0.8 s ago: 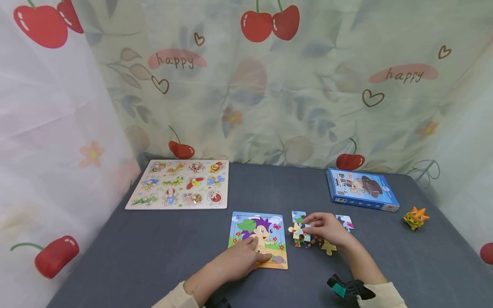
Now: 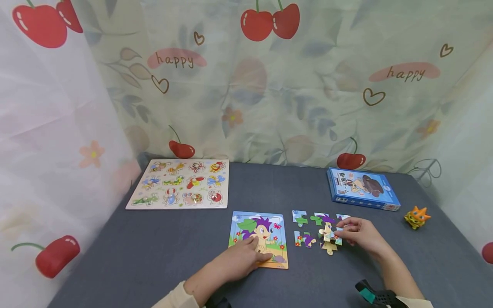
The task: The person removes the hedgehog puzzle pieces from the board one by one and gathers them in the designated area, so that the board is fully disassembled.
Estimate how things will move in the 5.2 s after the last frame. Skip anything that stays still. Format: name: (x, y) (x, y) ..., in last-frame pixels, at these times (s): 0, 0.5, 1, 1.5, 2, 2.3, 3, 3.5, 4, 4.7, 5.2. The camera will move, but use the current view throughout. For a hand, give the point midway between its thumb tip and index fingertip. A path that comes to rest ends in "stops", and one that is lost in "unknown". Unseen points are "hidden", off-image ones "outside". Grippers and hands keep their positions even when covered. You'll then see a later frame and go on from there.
jigsaw piece with hedgehog paw and red flower: (330, 233) (346, 235) (352, 242) stops
right hand: (331, 226) (346, 228) (350, 230) (349, 233) (349, 237) (349, 238) (329, 222) (282, 223) (251, 234) (242, 241) (242, 235)

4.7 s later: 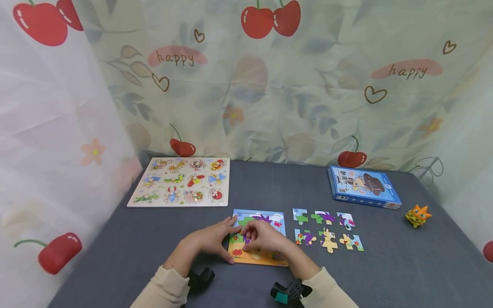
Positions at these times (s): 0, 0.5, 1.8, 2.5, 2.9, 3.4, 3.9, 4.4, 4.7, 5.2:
corner jigsaw piece with red fruit: (239, 251) (240, 248) (292, 251) (308, 262) stops
right hand: (243, 239) (242, 233) (291, 236) (304, 248) (305, 248) (306, 254) (305, 253) (299, 243) (284, 239) (261, 239)

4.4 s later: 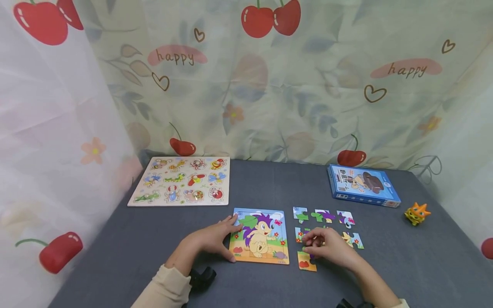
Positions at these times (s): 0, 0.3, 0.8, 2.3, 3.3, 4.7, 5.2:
jigsaw piece with hedgehog belly and feet: (259, 250) (259, 250) (259, 250) (259, 248) (290, 244) (335, 262) (333, 264)
right hand: (300, 242) (284, 237) (261, 238) (261, 240) (292, 235) (334, 251) (333, 254)

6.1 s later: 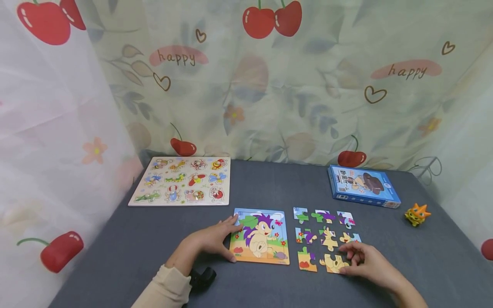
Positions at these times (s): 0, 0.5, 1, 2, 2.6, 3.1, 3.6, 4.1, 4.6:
corner jigsaw piece with grey stone: (280, 253) (280, 253) (280, 253) (280, 252) (282, 246) (307, 246) (336, 250) (358, 258) (365, 266)
right hand: (334, 255) (309, 241) (287, 240) (276, 240) (283, 234) (306, 232) (333, 236) (354, 245) (359, 252)

